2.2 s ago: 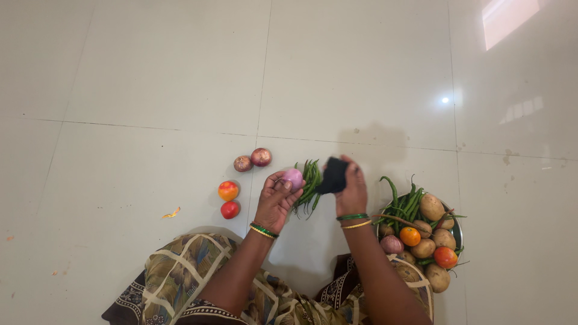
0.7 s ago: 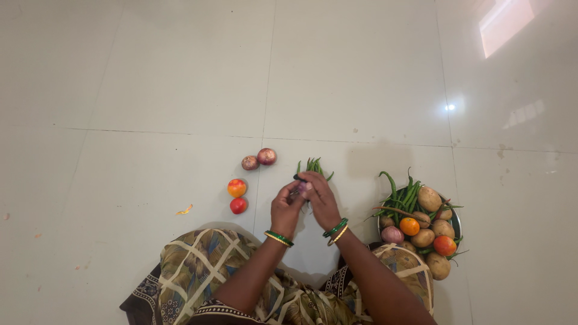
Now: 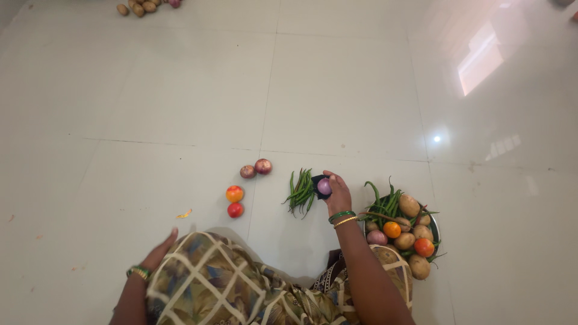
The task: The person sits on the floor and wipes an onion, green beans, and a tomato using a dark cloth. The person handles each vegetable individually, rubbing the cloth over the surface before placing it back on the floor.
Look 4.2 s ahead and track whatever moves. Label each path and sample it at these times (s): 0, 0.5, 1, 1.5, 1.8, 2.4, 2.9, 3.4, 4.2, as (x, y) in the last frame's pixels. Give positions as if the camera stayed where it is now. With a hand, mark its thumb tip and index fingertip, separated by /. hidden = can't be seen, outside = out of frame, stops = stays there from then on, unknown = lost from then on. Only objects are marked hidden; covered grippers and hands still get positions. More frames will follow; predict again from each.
left hand: (178, 227)/(180, 236) (77, 302)/(100, 308) outside outside (20, 294)/(17, 310) outside (105, 304)/(103, 303) (114, 238)/(100, 237) (138, 222)/(137, 217)

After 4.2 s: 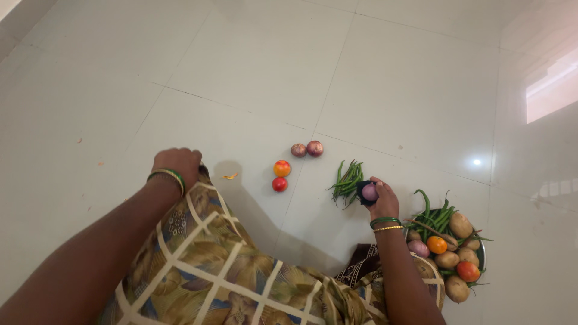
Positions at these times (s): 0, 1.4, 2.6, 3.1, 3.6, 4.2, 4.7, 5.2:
light purple onion: (370, 191) (371, 189) (336, 190) (323, 184) (324, 186) (324, 187) (327, 186) (331, 191)
small dark cloth: (362, 193) (363, 189) (333, 177) (330, 175) (329, 173) (329, 174) stops
left hand: (194, 174)/(193, 168) (199, 226)/(196, 234) (343, 199)/(335, 181) (332, 188)/(319, 178) (334, 190)/(316, 177) (332, 191)/(321, 181) (333, 191)/(322, 180) (334, 196)/(327, 181)
right hand: (380, 183)/(372, 179) (382, 181)/(374, 177) (345, 181)/(337, 174) stops

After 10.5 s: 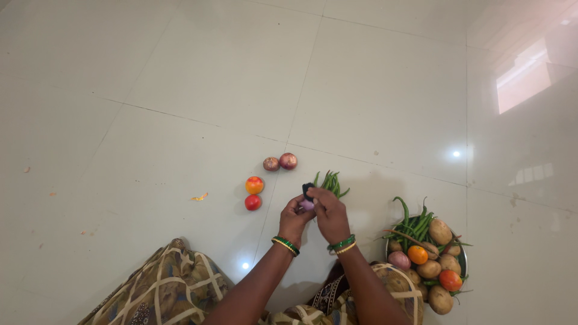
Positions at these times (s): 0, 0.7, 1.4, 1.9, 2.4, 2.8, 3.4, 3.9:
light purple onion: (306, 205) (308, 204) (306, 203) (311, 203) (307, 186) (278, 146) (282, 148) (283, 147)
small dark cloth: (308, 190) (311, 188) (308, 190) (314, 186) (335, 191) (340, 188) stops
left hand: (316, 209)/(309, 195) (316, 211)/(309, 194) (316, 210)/(307, 193) (318, 211)/(310, 195) (312, 194)/(305, 176) (283, 153)/(277, 139) (279, 147)/(281, 139) (274, 147)/(270, 134)
right hand: (316, 199)/(310, 191) (319, 198)/(312, 190) (317, 202)/(310, 192) (322, 197)/(316, 189) (344, 188)/(339, 182) (349, 185)/(345, 178) (348, 184)/(342, 177) (346, 182)/(341, 175)

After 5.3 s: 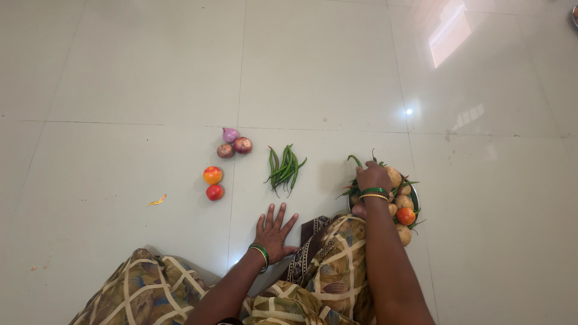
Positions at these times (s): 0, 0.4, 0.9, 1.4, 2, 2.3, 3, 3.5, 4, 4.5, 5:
small dark cloth: hidden hidden (388, 202) (384, 193) (324, 181) (281, 190) (251, 182) (259, 184) (275, 171) (270, 177) (270, 184)
long curved green chili: (359, 165) (361, 162) (408, 183) (399, 172) (327, 150) (274, 163) (251, 165) (264, 172) (279, 181) (257, 170) (279, 183)
left hand: (298, 251)/(296, 214) (298, 250)/(297, 213) (293, 237)/(292, 214) (295, 221)/(295, 212) (282, 179)/(285, 173) (269, 186)/(264, 175) (252, 184)/(255, 185) (265, 192)/(264, 198) (273, 200)/(272, 206) (257, 190)/(258, 194) (277, 203)/(277, 207)
right hand: (358, 168)/(367, 164) (362, 169)/(365, 168) (403, 183)/(400, 180) (398, 174)/(401, 167) (326, 157)/(323, 149) (275, 168)/(270, 165) (257, 175)/(253, 182) (263, 176)/(261, 180) (280, 162)/(277, 161) (268, 171)/(266, 166) (273, 173)/(270, 174)

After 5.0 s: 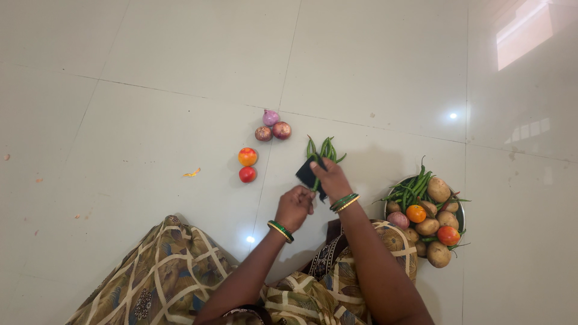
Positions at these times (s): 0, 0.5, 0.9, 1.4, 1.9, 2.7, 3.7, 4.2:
long curved green chili: (318, 175) (299, 161) (314, 174) (304, 165) (307, 170) (306, 170) (306, 162) (312, 176)
left hand: (313, 194)/(313, 199) (293, 181)/(294, 187) (310, 194)/(310, 199) (302, 185)/(302, 190) (303, 189)/(302, 193) (304, 189)/(304, 194) (296, 178)/(296, 185) (307, 195)/(306, 200)
right hand: (313, 163)/(309, 164) (298, 175)/(297, 174) (311, 165)/(308, 164) (302, 172)/(300, 170) (304, 171)/(303, 167) (304, 170)/(303, 168) (300, 173)/(299, 172) (309, 167)/(308, 163)

